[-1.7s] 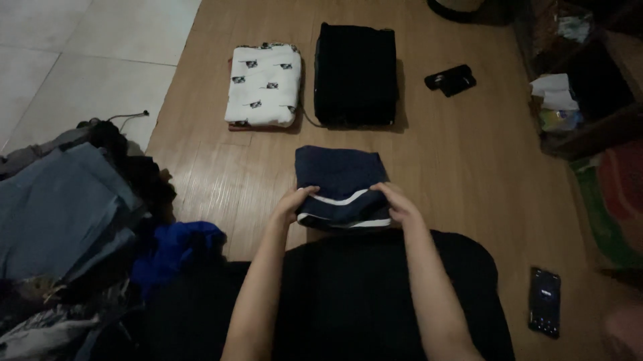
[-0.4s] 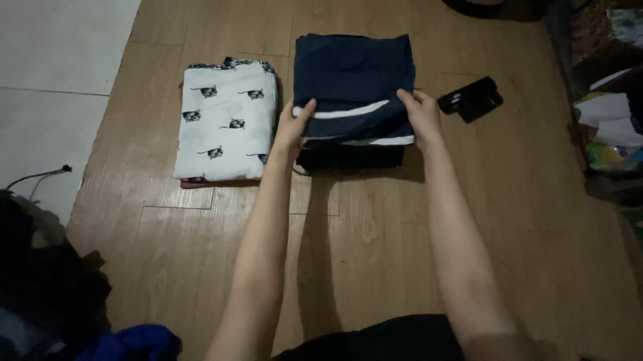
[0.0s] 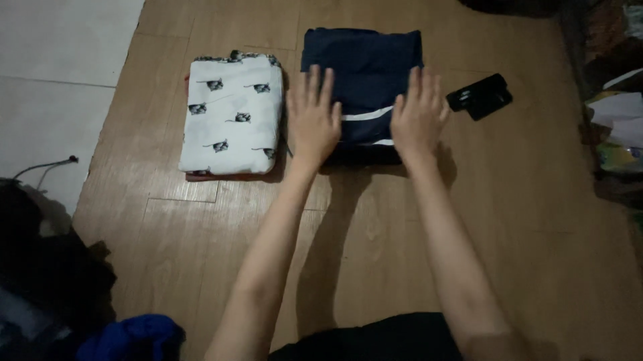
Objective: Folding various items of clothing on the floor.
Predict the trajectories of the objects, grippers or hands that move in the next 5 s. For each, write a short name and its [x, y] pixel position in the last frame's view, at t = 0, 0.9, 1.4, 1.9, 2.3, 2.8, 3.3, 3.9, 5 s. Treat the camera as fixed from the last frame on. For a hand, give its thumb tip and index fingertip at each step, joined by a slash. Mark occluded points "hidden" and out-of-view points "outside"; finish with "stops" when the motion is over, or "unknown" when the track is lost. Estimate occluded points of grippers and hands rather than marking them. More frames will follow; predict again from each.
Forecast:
bright blue shorts: [133, 340] [133, 340] [133, 340] [133, 340] [133, 340] [133, 340] [129, 327] [208, 286] [343, 257]
left hand: [338, 106]/[326, 71] [289, 209]/[272, 183] [186, 308]/[152, 289] [133, 352]/[81, 342] outside outside [115, 356]/[78, 352] [173, 309]/[158, 300] [313, 308]/[322, 282]
right hand: [399, 99]/[419, 77] [300, 210]/[317, 172] [224, 319]/[224, 277] outside/[136, 346] outside/[78, 360] outside/[114, 327] [158, 329]/[120, 319] [247, 290]/[227, 273] [327, 317]/[336, 279]

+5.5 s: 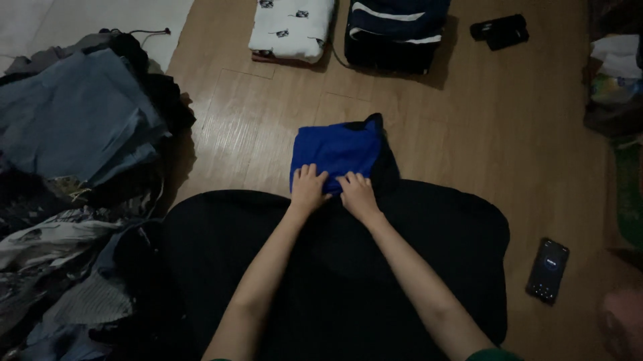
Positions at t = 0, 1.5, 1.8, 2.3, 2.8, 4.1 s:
bright blue shorts: [338, 154] [341, 160] [341, 160] [349, 159] [357, 157] [351, 83]
left hand: [328, 194]/[326, 171] [342, 171]/[330, 144] [345, 171]/[338, 137] [282, 141]/[286, 127] [303, 150]/[304, 140] [238, 31]/[236, 19]
right hand: [343, 192]/[338, 174] [342, 190]/[347, 152] [355, 177]/[357, 147] [418, 151]/[420, 137] [441, 141]/[435, 133] [501, 49]/[504, 24]

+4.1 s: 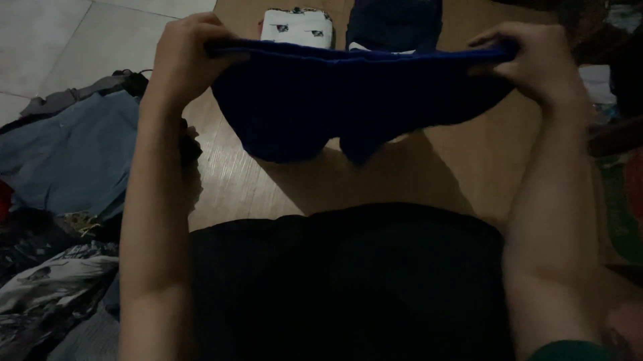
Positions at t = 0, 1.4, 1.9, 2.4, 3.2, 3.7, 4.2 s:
bright blue shorts: [347, 96] [361, 115] [320, 112] [210, 70] [332, 157] [342, 155] [342, 155]
left hand: [241, 50]/[239, 39] [262, 71]/[254, 49] [183, 63]/[176, 57] [83, 117]/[89, 92] [364, 191]/[363, 174] [326, 168]/[323, 146] [327, 155]/[324, 134]
right hand: [482, 64]/[483, 42] [515, 76]/[515, 68] [441, 44]/[434, 39] [398, 31]/[393, 18] [387, 149]/[397, 127] [363, 172]/[375, 151] [363, 158]/[373, 138]

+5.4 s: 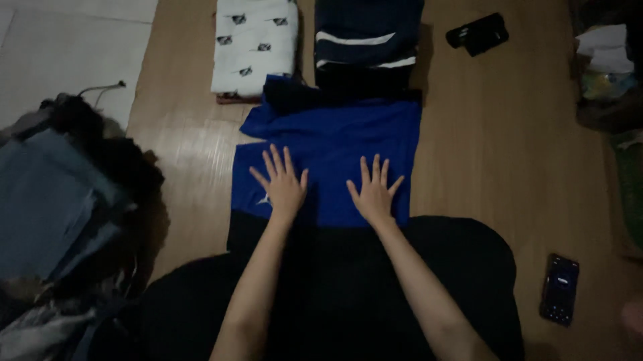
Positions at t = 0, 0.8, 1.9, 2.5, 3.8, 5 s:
bright blue shorts: [330, 158] [334, 170] [313, 173] [312, 181] [291, 170] [291, 170]
left hand: [306, 170]/[283, 147] [298, 108]/[299, 93] [244, 190]/[247, 178] [252, 213]/[255, 191] [290, 183]/[276, 158] [245, 186]/[226, 172]
right hand: [347, 182]/[365, 157] [410, 114]/[411, 112] [397, 186]/[389, 177] [395, 206]/[390, 197] [336, 179]/[344, 153] [355, 185]/[361, 162]

